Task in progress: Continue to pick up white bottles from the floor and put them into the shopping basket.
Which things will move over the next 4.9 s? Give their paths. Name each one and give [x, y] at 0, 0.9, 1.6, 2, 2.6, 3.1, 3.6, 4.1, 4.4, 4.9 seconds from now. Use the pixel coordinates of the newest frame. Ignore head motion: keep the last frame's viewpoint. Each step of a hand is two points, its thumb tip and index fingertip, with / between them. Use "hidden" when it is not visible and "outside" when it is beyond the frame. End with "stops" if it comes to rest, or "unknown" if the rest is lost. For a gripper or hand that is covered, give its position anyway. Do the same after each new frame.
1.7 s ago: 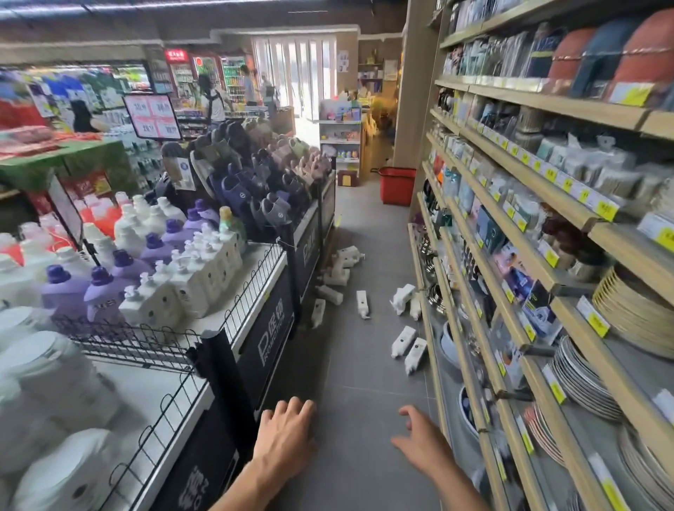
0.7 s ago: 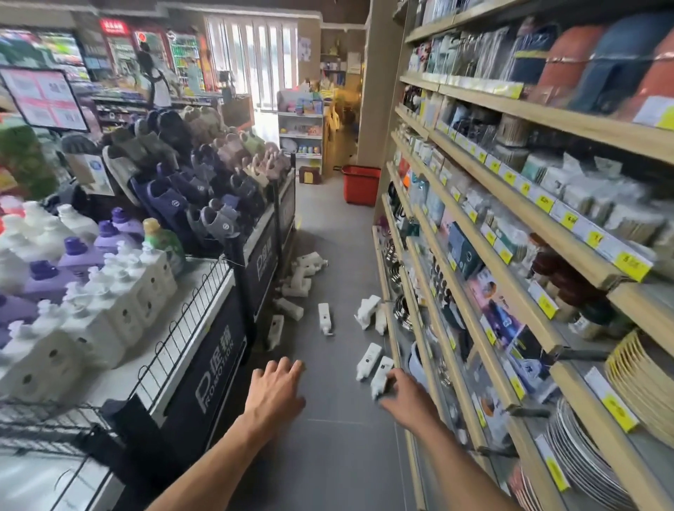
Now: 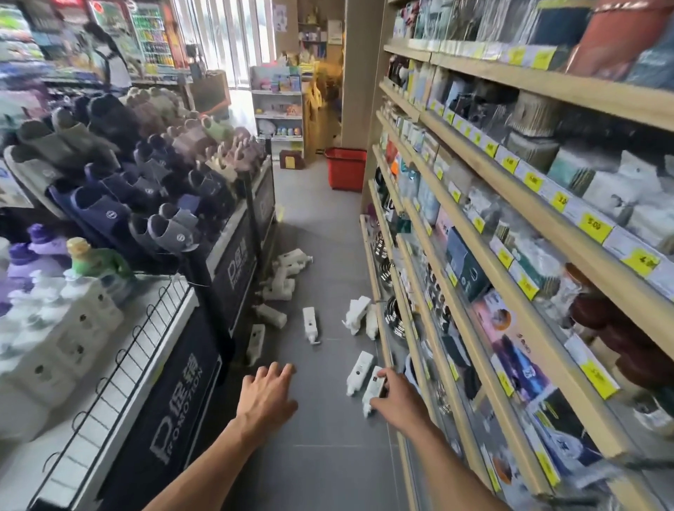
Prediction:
white pump bottle: [359, 373] [359, 373] [359, 373] [359, 373] [359, 373] [359, 373] [360, 366] [330, 350] [323, 304] [309, 256]
white pump bottle: [373, 390] [373, 390] [373, 390] [373, 390] [373, 390] [374, 385] [376, 392] [360, 366] [361, 320] [353, 263]
left hand: [296, 399]/[294, 363] [311, 289]/[309, 269] [338, 273]/[337, 263] [344, 300]/[343, 295] [335, 355]/[334, 349] [350, 377]/[344, 365] [366, 370]/[355, 359] [336, 348]/[327, 341] [329, 300]/[319, 293] [315, 257]/[303, 246]
right hand: [371, 400]/[374, 376] [361, 311]/[366, 298] [375, 293]/[380, 287] [368, 310]/[373, 307] [369, 366]/[374, 363] [361, 389]/[381, 381] [366, 384]/[380, 387] [352, 354]/[364, 356] [352, 307]/[364, 305] [347, 254]/[353, 246]

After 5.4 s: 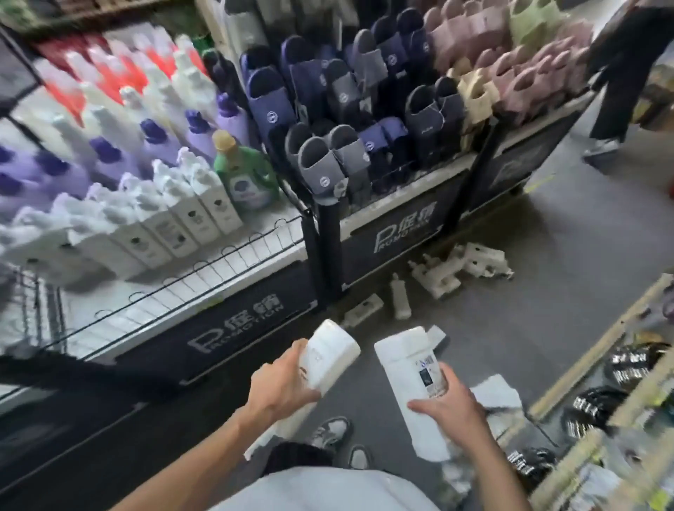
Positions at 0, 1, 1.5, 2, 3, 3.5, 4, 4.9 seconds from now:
white pump bottle: [314, 374] outside outside outside outside hidden hidden hidden
white pump bottle: [419, 395] [155, 454] outside outside outside outside outside hidden
left hand: [322, 391]/[306, 340] outside outside outside unknown
right hand: [411, 411]/[424, 382] [129, 486]/[141, 429] outside outside outside outside outside unknown

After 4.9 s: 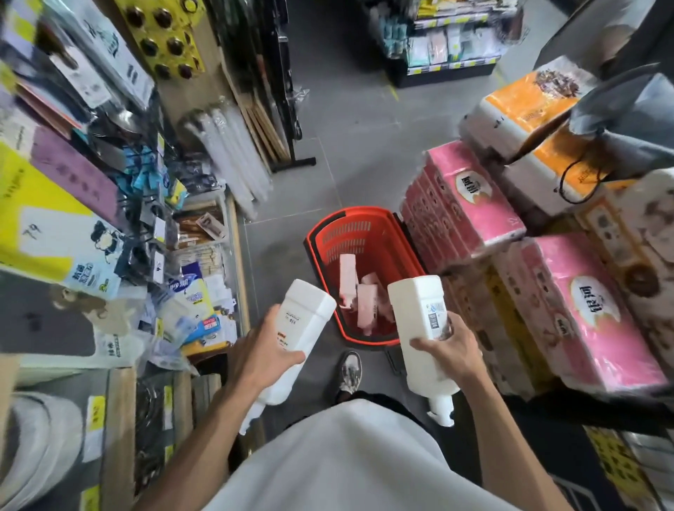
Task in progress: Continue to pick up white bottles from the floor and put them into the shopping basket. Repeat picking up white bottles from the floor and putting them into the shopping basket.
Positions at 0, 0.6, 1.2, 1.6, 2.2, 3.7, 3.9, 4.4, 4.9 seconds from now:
white pump bottle: [292, 341] [295, 251] [326, 212] [354, 235] [350, 262] [340, 286] stops
white pump bottle: [423, 339] [408, 264] [401, 279] [388, 293] [371, 302] [361, 304] stops
left hand: [305, 356]/[284, 310] [307, 247]/[295, 217] [332, 196]/[342, 178] [365, 223]/[373, 210] [362, 259]/[363, 245] [383, 225]/[395, 215] [386, 216]/[400, 207] [394, 209]/[422, 204] [415, 312]/[455, 330]
right hand: [414, 341]/[436, 318] [398, 250]/[419, 236] [394, 237]/[420, 240] [390, 257]/[409, 262] [374, 282]/[388, 286] [401, 256]/[416, 253] [401, 245]/[416, 241] [398, 246]/[422, 250] [401, 364]/[441, 383]

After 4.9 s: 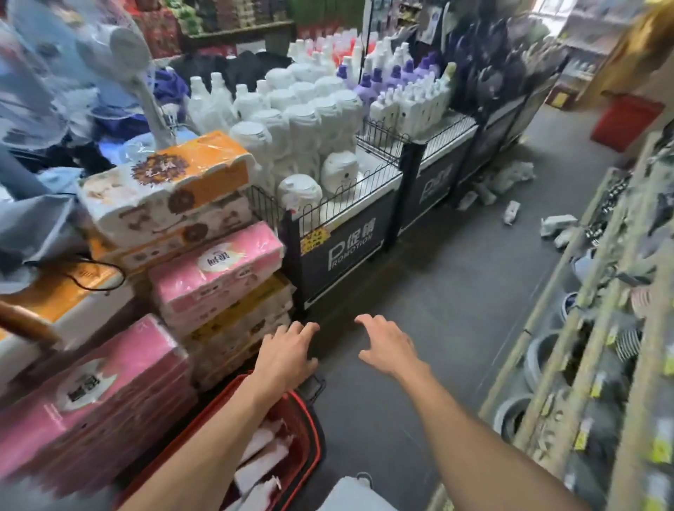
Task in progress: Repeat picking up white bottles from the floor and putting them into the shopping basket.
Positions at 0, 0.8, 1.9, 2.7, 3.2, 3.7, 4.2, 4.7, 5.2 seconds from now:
left hand: [318, 356]/[318, 320] [432, 297]/[434, 270] [503, 209]/[501, 193] [512, 164]/[510, 153] [523, 146]/[522, 136] [544, 132]/[542, 123] [559, 121]/[557, 113] [564, 111]/[562, 104] [578, 110]/[576, 104]
right hand: [362, 350]/[358, 318] [487, 309]/[492, 295] [550, 241]/[558, 231] [556, 189]/[563, 185] [557, 176]/[563, 173] [577, 161]/[581, 159] [588, 146]/[591, 145] [593, 131]/[596, 130] [609, 131]/[610, 130]

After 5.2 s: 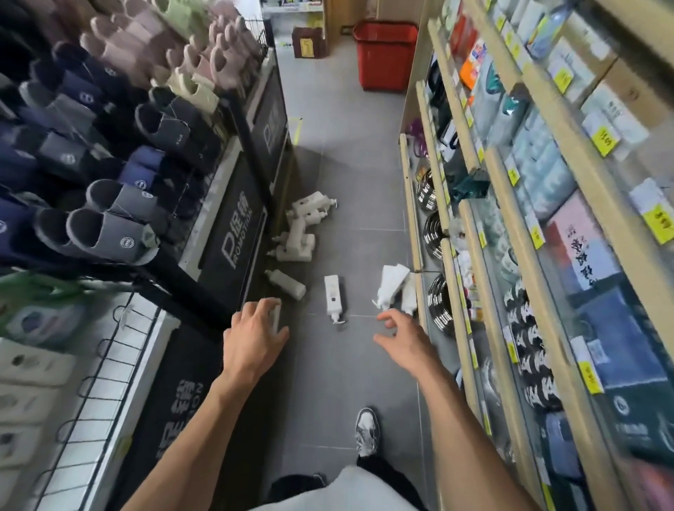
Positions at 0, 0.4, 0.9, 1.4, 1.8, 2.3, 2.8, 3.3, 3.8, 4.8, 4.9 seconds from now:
white pump bottle: [274, 317] [274, 317] [274, 317] [274, 317] [274, 317] [269, 314] [270, 331] [276, 295] [243, 294] [256, 440] [252, 459]
white pump bottle: [333, 297] [333, 297] [333, 297] [333, 297] [333, 297] [333, 297] [332, 293] [310, 258] [286, 239] [233, 314] [231, 333]
left hand: [287, 327]/[275, 301] [284, 286]/[271, 266] [256, 243]/[244, 227] [248, 246]/[239, 236] [266, 287]/[258, 284] [280, 310]/[271, 302] [278, 321]/[261, 314] [278, 283]/[261, 277] [245, 274]/[221, 273] [259, 413]/[231, 443] [259, 439]/[228, 470]
right hand: [376, 337]/[377, 321] [370, 273]/[371, 262] [335, 239]/[336, 231] [320, 242]/[322, 237] [323, 274]/[324, 272] [321, 293]/[333, 288] [323, 296]/[337, 293] [300, 261]/[315, 255] [286, 248]/[293, 231] [252, 315]/[222, 311] [251, 332]/[221, 329]

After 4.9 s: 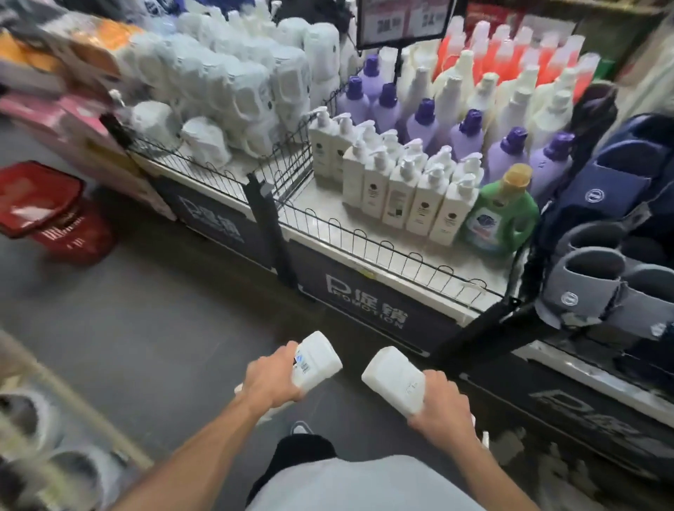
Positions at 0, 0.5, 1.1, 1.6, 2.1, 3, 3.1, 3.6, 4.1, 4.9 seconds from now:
white pump bottle: [300, 374] [174, 368] [91, 370] [68, 363] [9, 338] outside outside outside outside outside
white pump bottle: [413, 394] [280, 334] [188, 287] [154, 261] [78, 244] [19, 212] [11, 210] outside outside outside
left hand: [300, 394]/[292, 360] [177, 374]/[146, 334] [101, 359]/[48, 343] [75, 347]/[22, 341] [13, 324]/outside outside outside outside outside outside
right hand: [407, 418]/[420, 384] [274, 351]/[283, 326] [183, 297]/[187, 273] [151, 266]/[149, 248] [72, 249]/[74, 229] [2, 213]/[18, 203] outside/[9, 201] outside outside outside

